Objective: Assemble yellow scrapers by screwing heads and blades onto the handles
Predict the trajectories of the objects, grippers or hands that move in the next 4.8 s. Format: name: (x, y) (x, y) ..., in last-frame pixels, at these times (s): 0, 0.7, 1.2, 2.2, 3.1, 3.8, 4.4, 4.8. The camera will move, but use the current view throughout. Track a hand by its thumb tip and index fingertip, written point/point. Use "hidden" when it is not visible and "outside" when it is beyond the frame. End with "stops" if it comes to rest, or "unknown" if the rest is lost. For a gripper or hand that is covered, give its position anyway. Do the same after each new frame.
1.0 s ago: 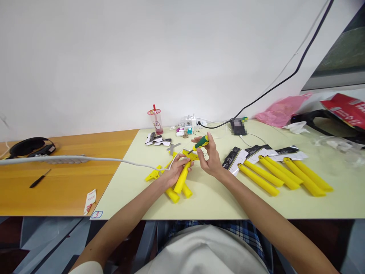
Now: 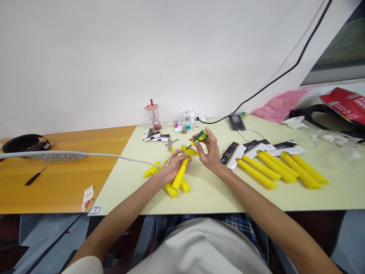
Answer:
green and yellow screwdriver: (198, 138) (201, 137) (202, 137) (199, 139) (201, 140) (202, 140) (203, 140) (217, 133)
yellow scraper with blade: (181, 172) (181, 172) (181, 171) (181, 169) (181, 171) (180, 172) (181, 171) (179, 165)
left hand: (190, 155)/(183, 152) (191, 155)/(184, 151) (191, 155)/(184, 152) (189, 154)/(181, 151) (191, 156)/(183, 152) (191, 156)/(184, 152) (191, 155)/(184, 151) (184, 149)/(177, 147)
right hand: (197, 145)/(205, 127) (195, 144)/(206, 126) (199, 142)/(208, 125) (198, 146)/(204, 127) (198, 145)/(206, 128) (198, 146)/(207, 128) (198, 147)/(207, 131) (213, 137)/(228, 119)

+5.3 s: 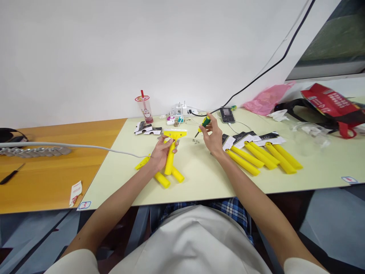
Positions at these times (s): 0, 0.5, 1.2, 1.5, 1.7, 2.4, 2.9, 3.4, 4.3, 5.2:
right hand: (201, 125)/(206, 112) (199, 127)/(204, 116) (201, 124)/(210, 113) (205, 124)/(218, 110) (202, 127)/(215, 111) (195, 134)/(205, 117) (194, 134)/(203, 117) stops

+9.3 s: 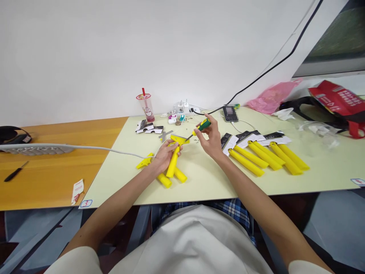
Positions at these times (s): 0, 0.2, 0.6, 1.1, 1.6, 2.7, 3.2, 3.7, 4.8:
right hand: (196, 131)/(204, 113) (197, 132)/(207, 111) (196, 132)/(205, 111) (196, 132)/(205, 111) (195, 132)/(203, 111) (193, 133)/(202, 114) (195, 133)/(202, 112) (193, 133)/(199, 115) (139, 128)/(144, 127)

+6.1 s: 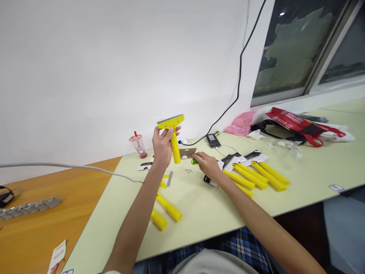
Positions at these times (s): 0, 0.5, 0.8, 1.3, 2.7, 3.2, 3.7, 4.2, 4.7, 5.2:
green and yellow screwdriver: (195, 161) (190, 171) (190, 171) (193, 167) (197, 164) (201, 165) (200, 164) (202, 162) (199, 162) (199, 164)
yellow scraper with blade: (174, 139) (179, 153) (178, 152) (180, 152) (185, 153) (185, 154) (189, 157) (190, 154) (188, 154) (191, 157)
black and white cardboard sleeve: (188, 154) (183, 163) (181, 161) (184, 154) (180, 139) (175, 152) (173, 163) (175, 155) (172, 153) (175, 149)
left hand: (176, 128)/(165, 128) (192, 143)/(179, 136) (187, 140)/(179, 137) (184, 141)/(178, 142) (170, 127)/(179, 135) (171, 138)/(172, 131) (173, 147)/(176, 143) (178, 149)/(176, 137) (179, 147)/(176, 138) (181, 148)/(182, 141)
right hand: (203, 161)/(192, 158) (197, 168)/(185, 166) (197, 168)/(185, 166) (200, 166)/(187, 161) (187, 165)/(185, 163) (189, 164)/(188, 164) (191, 163)/(190, 156) (194, 159)/(193, 153) (191, 160)/(192, 155) (190, 163)/(193, 158)

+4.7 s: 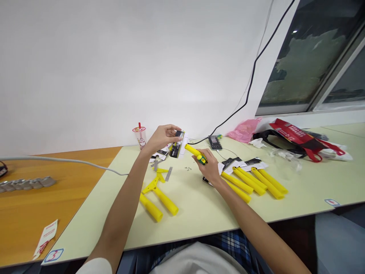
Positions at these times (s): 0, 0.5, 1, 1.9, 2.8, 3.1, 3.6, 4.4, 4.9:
green and yellow screwdriver: (201, 159) (201, 161) (204, 159) (234, 202) (196, 160) (180, 159) (184, 163) (188, 156) (194, 153)
yellow scraper with blade: (192, 150) (194, 153) (194, 150) (221, 192) hidden hidden hidden hidden hidden
black and white cardboard sleeve: (179, 145) (184, 139) (193, 139) (207, 186) (205, 189) stops
yellow scraper handle: (151, 207) (151, 207) (151, 207) (151, 207) (153, 208) (152, 209) (147, 198) (193, 172) (189, 165)
left hand: (185, 140)/(182, 131) (189, 140)/(189, 134) (188, 144)/(187, 123) (212, 178)/(213, 172) (157, 216)/(162, 201) (152, 211)/(159, 206) (165, 206)/(176, 202) (193, 174)/(199, 171) (190, 147)/(192, 146)
right hand: (194, 155)/(195, 151) (192, 158)/(195, 154) (195, 156)/(200, 153) (227, 201)/(232, 200) (181, 155)/(190, 162) (174, 157)/(176, 158) (181, 157)/(181, 160) (183, 153)/(184, 162) (191, 159)/(192, 158)

